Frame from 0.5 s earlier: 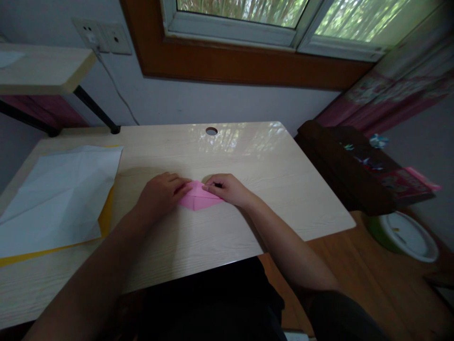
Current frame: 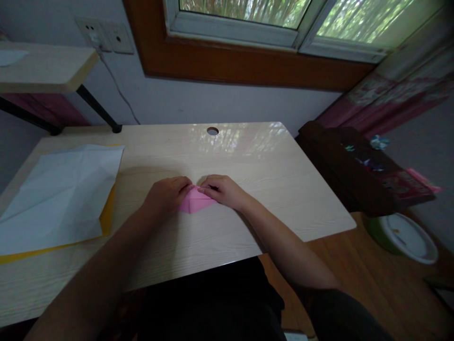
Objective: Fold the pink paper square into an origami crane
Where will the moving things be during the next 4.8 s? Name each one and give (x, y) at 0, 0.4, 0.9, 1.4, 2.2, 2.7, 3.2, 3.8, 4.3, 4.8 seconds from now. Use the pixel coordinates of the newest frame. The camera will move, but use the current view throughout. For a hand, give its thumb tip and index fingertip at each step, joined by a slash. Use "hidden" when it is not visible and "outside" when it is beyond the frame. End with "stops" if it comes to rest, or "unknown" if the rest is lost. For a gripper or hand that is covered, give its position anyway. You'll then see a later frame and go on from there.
pink folded origami paper: (194, 199) (191, 191) (192, 196) (195, 195) (205, 189) (204, 183) (205, 190) (194, 189) stops
left hand: (191, 187)/(189, 191) (186, 180)/(184, 186) (193, 187)/(193, 187) (193, 182)/(193, 188) (196, 185)/(193, 190) (187, 180)/(176, 165) (197, 194)/(198, 183) (187, 193)/(193, 179) (191, 197)/(195, 186) (181, 186)/(184, 184)
right hand: (199, 191)/(201, 194) (211, 181)/(211, 185) (208, 180)/(211, 181) (210, 174)/(208, 178) (210, 174)/(208, 167) (211, 178)/(208, 167) (215, 180)/(209, 174) (200, 191)/(196, 181) (199, 193)/(194, 191) (198, 199)/(192, 188)

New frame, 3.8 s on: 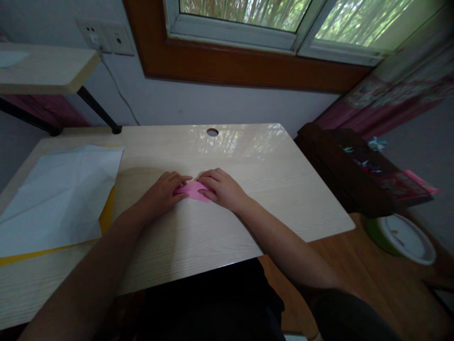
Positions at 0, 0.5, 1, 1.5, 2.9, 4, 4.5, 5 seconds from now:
pink folded origami paper: (194, 190) (193, 194) (195, 191) (197, 191) (204, 175) (199, 196) (199, 203) (198, 201)
left hand: (187, 194)/(192, 180) (190, 199)/(195, 188) (180, 188)/(183, 185) (181, 187)/(183, 187) (180, 180)/(180, 169) (189, 174)/(192, 179) (189, 174)/(195, 173) (186, 172)/(195, 175)
right hand: (200, 192)/(196, 182) (199, 194)/(194, 192) (198, 201)/(192, 189) (197, 199)/(192, 186) (212, 179)/(207, 175) (201, 181)/(191, 171) (198, 185)/(188, 175) (198, 185)/(194, 173)

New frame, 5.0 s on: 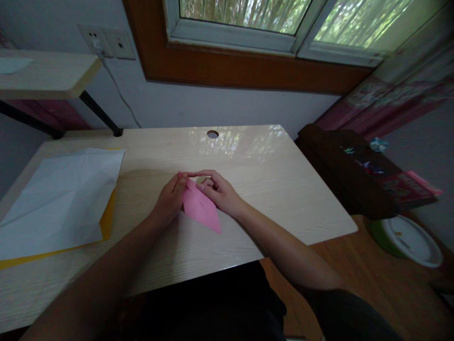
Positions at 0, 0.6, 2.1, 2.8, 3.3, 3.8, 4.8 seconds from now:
pink folded origami paper: (199, 204) (201, 193) (209, 192) (211, 191) (202, 189) (204, 191) (208, 189)
left hand: (187, 174)/(195, 177) (186, 173)/(187, 165) (187, 190)/(190, 168) (190, 184)/(188, 182) (189, 184)/(188, 182) (186, 185)/(186, 181) (202, 207)/(208, 189)
right hand: (198, 187)/(194, 175) (202, 182)/(206, 175) (210, 183)/(209, 180) (210, 182)/(205, 185) (214, 181)/(212, 174) (205, 198)/(199, 185) (209, 186)/(208, 183)

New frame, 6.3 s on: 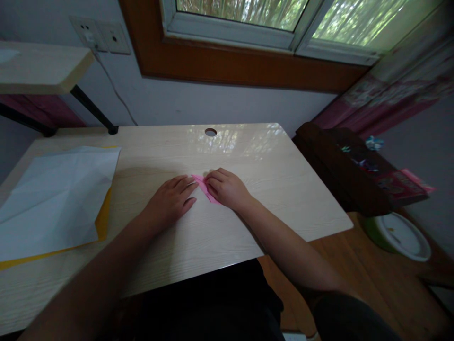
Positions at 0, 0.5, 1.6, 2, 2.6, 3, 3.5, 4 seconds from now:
left hand: (194, 199)/(199, 185) (191, 196)/(197, 179) (187, 194)/(191, 192) (189, 192)/(187, 194) (188, 190)/(189, 189) (185, 192)/(186, 193) (187, 194)/(191, 194) (186, 200)/(195, 200)

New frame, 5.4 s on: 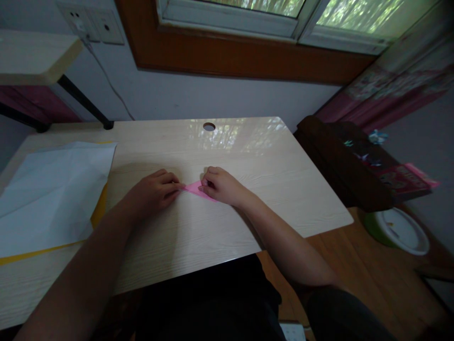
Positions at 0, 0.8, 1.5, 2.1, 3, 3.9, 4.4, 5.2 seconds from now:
pink folded origami paper: (199, 189) (199, 190) (199, 190) (200, 189) (204, 187) (208, 187) (203, 188) (199, 198)
left hand: (178, 193)/(185, 191) (175, 195)/(184, 193) (183, 199)/(192, 196) (182, 196)/(187, 196) (178, 198)/(191, 191) (176, 192)/(184, 184) (186, 192)/(194, 178) (174, 177)/(175, 173)
right hand: (201, 187)/(205, 189) (201, 187)/(205, 189) (200, 188)/(205, 189) (204, 195)/(209, 188) (212, 199)/(213, 187) (220, 195)/(218, 185) (211, 197)/(204, 178) (199, 196)/(194, 185)

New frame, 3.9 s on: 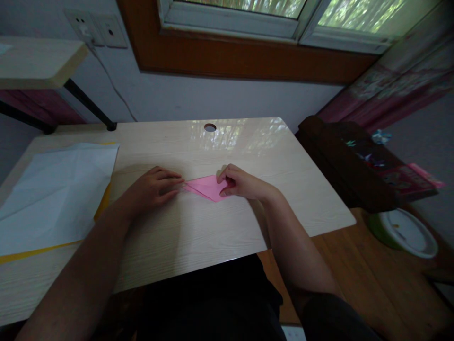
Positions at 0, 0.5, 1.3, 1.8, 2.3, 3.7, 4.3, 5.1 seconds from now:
pink folded origami paper: (209, 188) (203, 188) (200, 198) (198, 195) (196, 190) (193, 192) (189, 198) (185, 204)
left hand: (177, 192)/(185, 184) (187, 192)/(194, 178) (175, 177)/(176, 173) (190, 190)/(184, 178) (190, 181)/(184, 179) (188, 178)/(189, 160) (190, 181)/(194, 165) (198, 197)/(201, 173)
right hand: (221, 195)/(219, 185) (211, 197)/(205, 178) (200, 196)/(195, 185) (197, 192)/(200, 180) (201, 179)/(206, 181) (201, 178)/(203, 171) (201, 178)/(204, 181) (200, 182)/(205, 181)

